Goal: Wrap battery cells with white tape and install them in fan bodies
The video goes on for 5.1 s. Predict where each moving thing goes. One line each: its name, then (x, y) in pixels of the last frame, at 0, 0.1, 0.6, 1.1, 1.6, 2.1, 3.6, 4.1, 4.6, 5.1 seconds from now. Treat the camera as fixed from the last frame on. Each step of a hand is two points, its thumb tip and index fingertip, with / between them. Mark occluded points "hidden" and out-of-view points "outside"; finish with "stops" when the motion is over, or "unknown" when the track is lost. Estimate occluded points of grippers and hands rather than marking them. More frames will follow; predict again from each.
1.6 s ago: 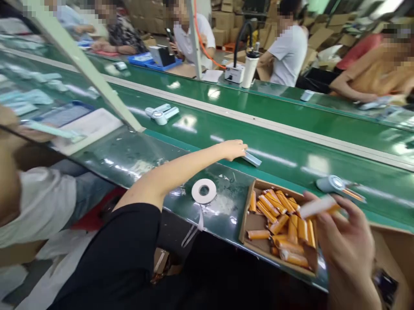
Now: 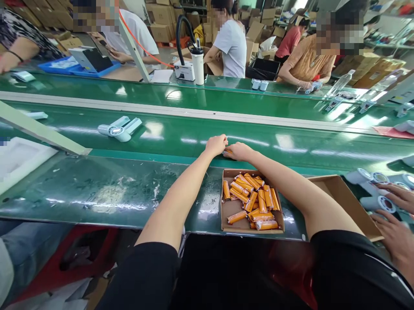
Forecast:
white tape roll: (180, 197) (180, 197) (180, 197) (169, 219) (161, 216) (192, 226) (208, 251) (174, 203) stops
orange battery cell: (246, 168) (251, 172) (291, 198) stops
light blue fan body: (227, 153) (229, 152) (229, 171) stops
orange battery cell: hidden hidden hidden hidden hidden (233, 226) (308, 228) (288, 222) (239, 152) (219, 143)
light blue fan body: (128, 129) (128, 129) (128, 129) (128, 129) (128, 129) (128, 129) (128, 129) (155, 131) (209, 150) (214, 150)
left hand: (226, 141)/(226, 143) (226, 141)/(226, 144) (204, 170)/(206, 165) (166, 235)/(172, 224) (159, 233)/(165, 225) (183, 238)/(195, 237) (202, 259)/(211, 251) (163, 136)/(158, 130) (204, 153)/(207, 153) (211, 144)/(212, 145)
right hand: (225, 154)/(224, 152) (225, 154)/(225, 153) (248, 154)/(243, 151) (187, 264)/(187, 231) (228, 205)/(221, 199) (241, 199)/(243, 193) (300, 214)/(321, 199) (290, 220)/(297, 207) (239, 153)/(241, 141) (215, 148)/(213, 141)

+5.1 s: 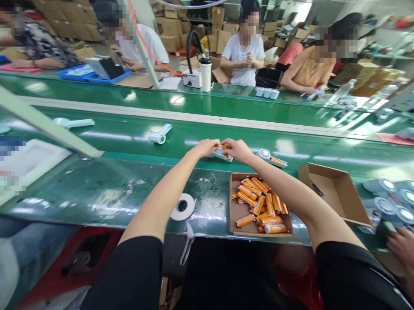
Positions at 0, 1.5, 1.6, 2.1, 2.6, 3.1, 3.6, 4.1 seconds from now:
white tape roll: (182, 207) (176, 221) (187, 232) (175, 228) (179, 228) (193, 233) (217, 247) (218, 255)
orange battery cell: (226, 148) (249, 180) stops
light blue fan body: (221, 155) (282, 191) stops
orange battery cell: hidden hidden hidden hidden hidden (249, 195) (252, 218) (238, 237)
left hand: (217, 149)/(217, 150) (181, 238)/(179, 228) (187, 244)/(191, 237) (173, 245)/(180, 239) (177, 243)/(183, 236) (189, 248)/(199, 239) (204, 256)/(222, 250) (204, 257)/(220, 255)
right hand: (221, 153)/(219, 146) (229, 265)/(225, 234) (206, 277)/(204, 243) (252, 203)/(251, 196) (245, 189)/(244, 189) (251, 200)/(247, 192) (254, 228)/(253, 216) (243, 250)/(241, 233)

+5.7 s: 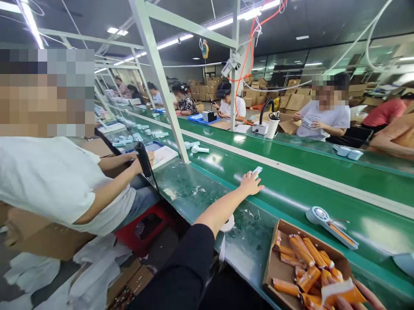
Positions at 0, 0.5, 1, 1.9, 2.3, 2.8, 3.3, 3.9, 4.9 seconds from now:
white tape roll: (228, 223) (228, 223) (228, 223) (228, 223) (228, 223) (228, 223) (228, 223) (227, 221) (214, 220)
orange battery cell: hidden hidden (331, 233) (283, 208) (286, 202) (288, 195) (298, 210) stops
light blue fan body: (255, 174) (274, 199) (276, 206) (274, 207) (277, 204) (284, 194) (291, 206) stops
left hand: (266, 186)/(262, 180) (258, 199)/(270, 196) (267, 206)/(268, 206) (277, 199)/(275, 200) (278, 196)/(277, 197) (281, 184)/(282, 186) (221, 234)/(224, 222) (224, 226)/(228, 220) (216, 231)/(221, 223)

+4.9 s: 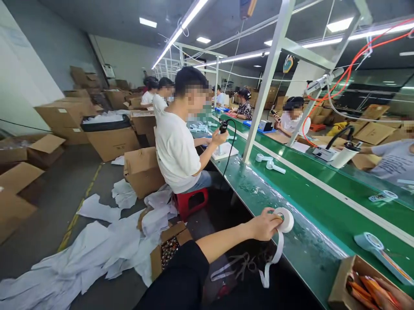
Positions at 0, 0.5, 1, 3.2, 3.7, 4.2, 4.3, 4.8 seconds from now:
white tape roll: (282, 220) (286, 224) (289, 241) (282, 220) stops
orange battery cell: hidden hidden (332, 274) hidden hidden (293, 292) (299, 285) (307, 284)
left hand: (278, 230)/(283, 226) (283, 236)/(287, 230) (277, 244)/(290, 249) (299, 309)/(297, 302) (291, 301)/(289, 300) (296, 270)/(291, 271) (294, 263)/(291, 266) (294, 271)/(288, 264)

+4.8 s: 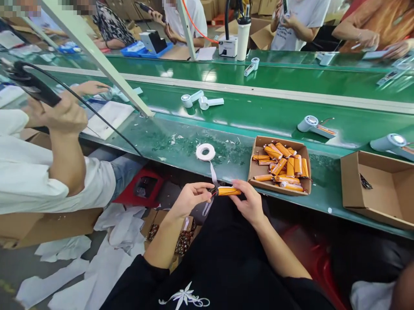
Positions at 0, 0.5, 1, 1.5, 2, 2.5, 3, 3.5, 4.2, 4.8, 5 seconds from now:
orange battery cell: (228, 191) (225, 199) (224, 202) (221, 197) (226, 201) (225, 205) (228, 202) (226, 201) (217, 197) (229, 200) (231, 206)
left hand: (213, 194)/(214, 187) (209, 200)/(212, 192) (227, 208)/(230, 203) (226, 202)/(223, 194) (227, 207)/(228, 198) (226, 212)/(229, 205) (229, 205)/(230, 200) (229, 206)/(228, 202) (221, 198)/(220, 194) (230, 198)/(233, 205) (229, 199)/(235, 209)
right hand: (230, 193)/(232, 188) (231, 199)/(229, 199) (229, 202)/(226, 202) (227, 201)/(226, 201) (238, 204)/(239, 208) (238, 204)/(238, 207) (233, 201)/(231, 202) (235, 200)/(232, 203) (231, 206)/(231, 195) (232, 213)/(224, 211) (233, 214)/(229, 209)

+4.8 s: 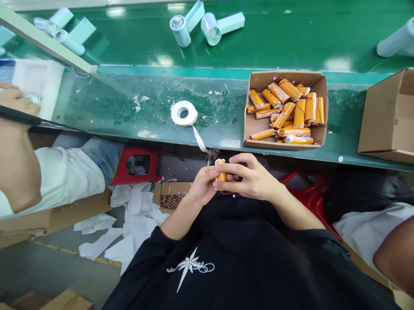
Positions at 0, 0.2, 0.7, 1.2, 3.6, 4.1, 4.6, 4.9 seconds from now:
orange battery cell: (221, 171) (224, 179) (293, 138) (322, 124) (288, 60) (296, 54) (305, 46) (313, 40)
light blue fan body: (221, 27) (221, 27) (221, 27) (240, 34) (278, 60) (282, 57) (287, 53) (300, 33)
left hand: (221, 170)/(226, 176) (219, 171)/(229, 180) (213, 100)/(218, 108) (236, 42)/(236, 31) (275, 44)/(273, 49) (281, 44)/(280, 50) (294, 34)/(292, 41) (243, 58)/(246, 58)
right hand: (226, 184)/(215, 187) (227, 186)/(220, 184) (288, 143)/(308, 125) (324, 120)/(335, 107) (283, 53)/(278, 60) (273, 61)/(272, 72) (285, 58)/(282, 67) (341, 26)/(332, 23)

